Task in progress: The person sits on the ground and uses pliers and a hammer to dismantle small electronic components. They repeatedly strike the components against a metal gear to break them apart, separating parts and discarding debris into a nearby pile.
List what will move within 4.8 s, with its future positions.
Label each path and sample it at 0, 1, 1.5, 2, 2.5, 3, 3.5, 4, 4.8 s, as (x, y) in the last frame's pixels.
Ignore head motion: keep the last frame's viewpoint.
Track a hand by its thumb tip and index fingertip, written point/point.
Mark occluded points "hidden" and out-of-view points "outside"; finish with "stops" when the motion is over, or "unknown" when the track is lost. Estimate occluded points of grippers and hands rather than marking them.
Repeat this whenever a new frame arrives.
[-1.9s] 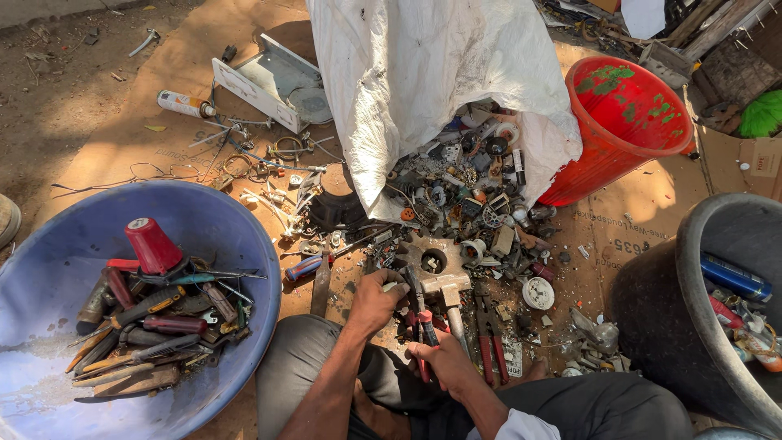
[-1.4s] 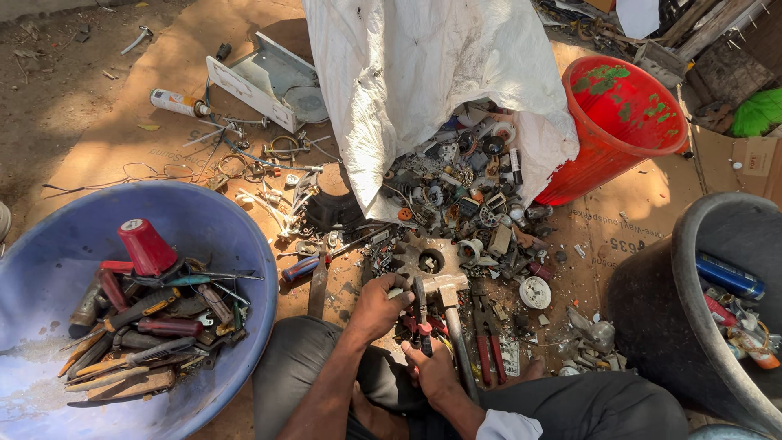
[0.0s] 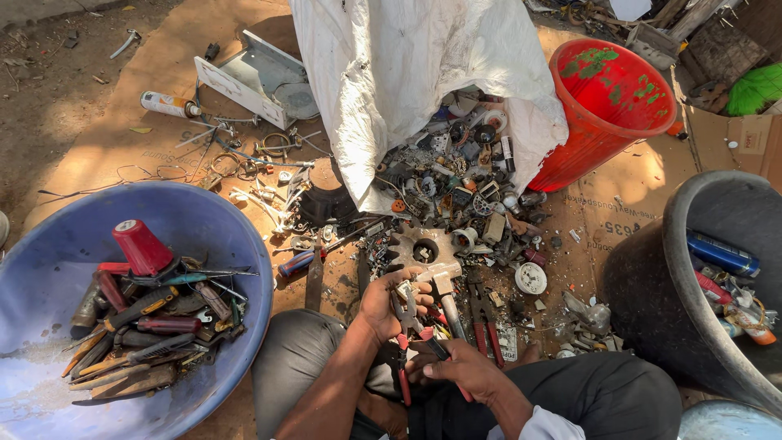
small whitish electrical component: (400, 286) (385, 257) (425, 280) (409, 276) hidden hidden hidden hidden hidden
left hand: (404, 271)/(419, 271) (370, 248)/(393, 242) (417, 276)/(427, 263) (382, 255)/(415, 256) (378, 278)/(381, 266) (294, 186)/(297, 187) (423, 185)/(421, 177) (422, 193)/(424, 188) (416, 187)/(413, 190)
right hand: (427, 371)/(413, 351) (421, 369)/(422, 361) (455, 289)/(432, 292) outside/(686, 434) (512, 332)/(510, 313) (446, 315)/(455, 293) (442, 315)/(454, 294) (439, 311)/(450, 292) (442, 307)/(453, 288)

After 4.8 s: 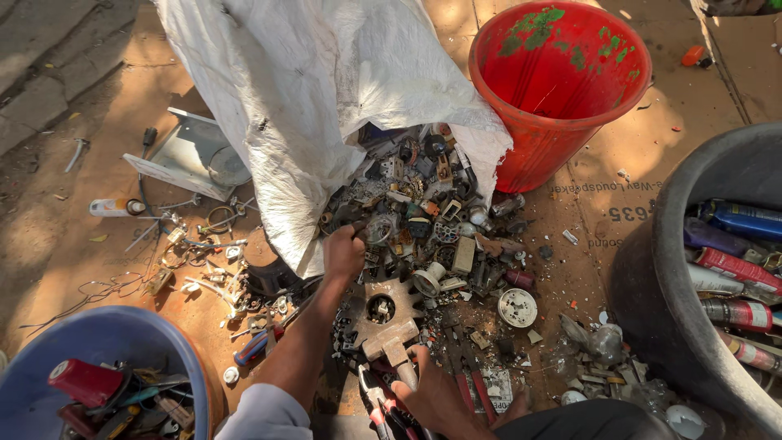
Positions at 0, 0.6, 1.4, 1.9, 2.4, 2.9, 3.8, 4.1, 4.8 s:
steel hammer: (401, 363) (413, 363) (444, 416) (435, 361) (405, 328) (406, 333) (401, 341) (412, 346) (438, 344)
round metal ring component: (379, 230) (348, 334) (366, 340) (364, 339) (364, 342) (364, 340) (369, 341) (372, 338) (377, 338)
left hand: (361, 235)/(361, 237) (330, 338)/(337, 333) (343, 341)/(349, 341) (343, 343)/(351, 339) (343, 341)/(345, 334) (343, 336)/(342, 328) (357, 349)/(365, 354) (356, 346)/(363, 352) (359, 342)/(365, 359)
right hand: (397, 384)/(413, 351) (407, 379)/(412, 386) (410, 430)/(401, 391) (399, 398)/(399, 391) (394, 358)/(404, 360) (396, 357)/(412, 360) (393, 363)/(406, 368) (400, 382)/(403, 382) (414, 383)/(417, 372)

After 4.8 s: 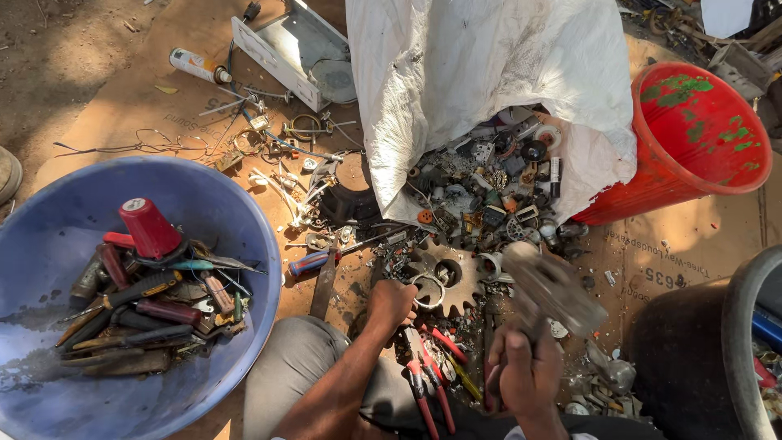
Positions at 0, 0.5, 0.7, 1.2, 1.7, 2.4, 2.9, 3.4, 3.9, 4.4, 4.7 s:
steel hammer: (540, 310) (449, 300) (453, 301) (520, 318) (470, 301) (461, 310) (528, 322) (479, 303) (457, 312) (566, 362) (453, 308)
left hand: (413, 288)/(409, 305) (413, 288)/(409, 296) (418, 292)/(414, 300) (414, 285)/(405, 287) (407, 286)/(409, 282) (410, 286)/(400, 276) (409, 293)/(410, 301) (411, 293)/(409, 296) (409, 291)/(411, 286) (414, 286)/(414, 281) (412, 290)/(406, 288)
right hand: (518, 333)/(507, 327) (450, 317)/(457, 325) (445, 316)/(449, 325) (504, 347)/(492, 345) (464, 319)/(466, 331) (455, 335)/(463, 349) (510, 353)/(499, 348) (473, 327)/(479, 341) (452, 331)/(468, 333) (516, 368)/(505, 354) (448, 331)/(460, 335)

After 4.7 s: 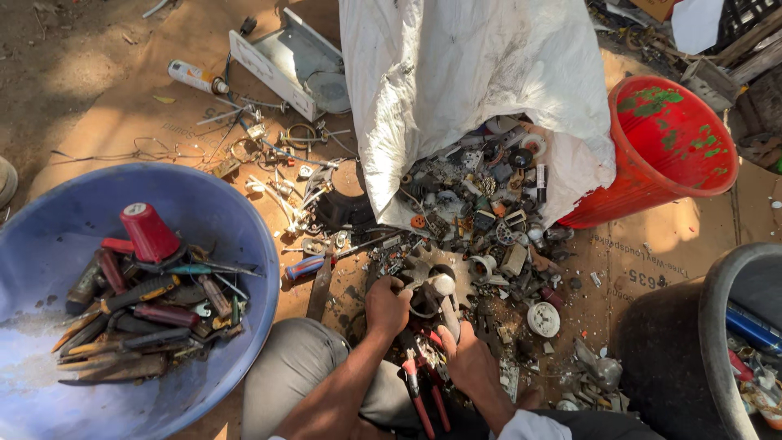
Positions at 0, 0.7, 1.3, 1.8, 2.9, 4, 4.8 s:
steel hammer: (446, 310) (584, 397) (528, 335) (464, 312) (449, 291) (460, 300) (456, 303)
round metal ring component: (422, 301) (426, 305) (426, 304) (418, 276) hidden (735, 384) (735, 384)
small dark component with metal contacts: hidden hidden hidden hidden hidden (477, 215) (455, 257)
left hand: (407, 294)/(401, 292) (409, 302)/(409, 318) (411, 299)/(405, 310) (404, 285)/(405, 291) (433, 315)/(435, 325) (477, 221)/(472, 215) (453, 273)/(459, 245)
right hand: (442, 333)/(454, 337) (508, 363)/(499, 337) (498, 352)/(491, 360) (464, 323)/(460, 341) (452, 342)/(448, 342) (464, 342)/(473, 317) (455, 341)/(462, 319)

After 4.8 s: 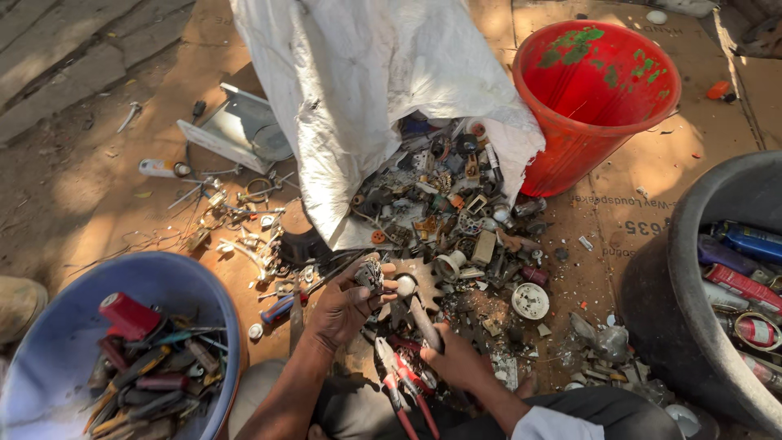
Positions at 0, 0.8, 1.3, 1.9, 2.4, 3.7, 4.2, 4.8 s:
steel hammer: (419, 313) (423, 308) (440, 301) (437, 302) (420, 312) (436, 298) (437, 349) (437, 379)
small dark component with metal contacts: (369, 274) (380, 301) (370, 291) (388, 295) (382, 298) (377, 299) (385, 325) (403, 350)
left hand: (365, 291)/(375, 261) (388, 321)/(374, 279) (376, 302)/(371, 291) (391, 313)/(373, 290) (381, 309)/(371, 294) (377, 313)/(371, 297) (385, 339)/(378, 310) (404, 369)/(406, 336)
right hand: (421, 352)/(431, 327) (423, 336)/(430, 353) (437, 329)/(439, 350) (430, 328)/(433, 347) (418, 344)/(424, 356) (438, 329)/(436, 352) (415, 361)/(438, 334) (410, 350)/(408, 334)

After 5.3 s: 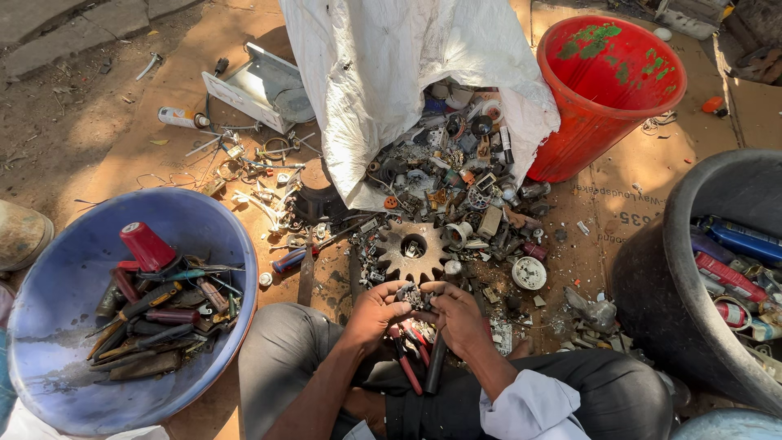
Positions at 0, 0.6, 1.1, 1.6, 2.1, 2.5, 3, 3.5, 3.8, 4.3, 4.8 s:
steel hammer: (440, 332) (440, 332) (449, 314) (455, 301) (430, 276) (417, 273) (434, 274) (436, 275) (511, 294) (471, 270) (481, 298)
small dark component with metal contacts: (414, 297) (411, 288) (389, 277) (391, 272) (395, 268) (390, 264) (397, 265) (397, 268) (398, 273) (401, 272) (385, 262)
left hand: (407, 304)/(413, 287) (408, 292)/(409, 278) (387, 274)/(390, 273) (388, 265)/(390, 275) (391, 263)/(394, 272) (388, 266)/(394, 268) (395, 266)/(396, 276) (397, 266)/(397, 279) (394, 269)/(398, 277) (396, 270)/(397, 281) (383, 259)/(385, 269)
right hand: (434, 297)/(424, 289) (419, 297)/(423, 282) (448, 290)/(456, 277) (440, 304)/(442, 314) (419, 279)/(425, 289) (418, 276)/(426, 279) (422, 282)/(433, 291) (426, 284)/(436, 288) (460, 298)/(455, 286) (441, 280)/(440, 285) (464, 291)/(469, 299)

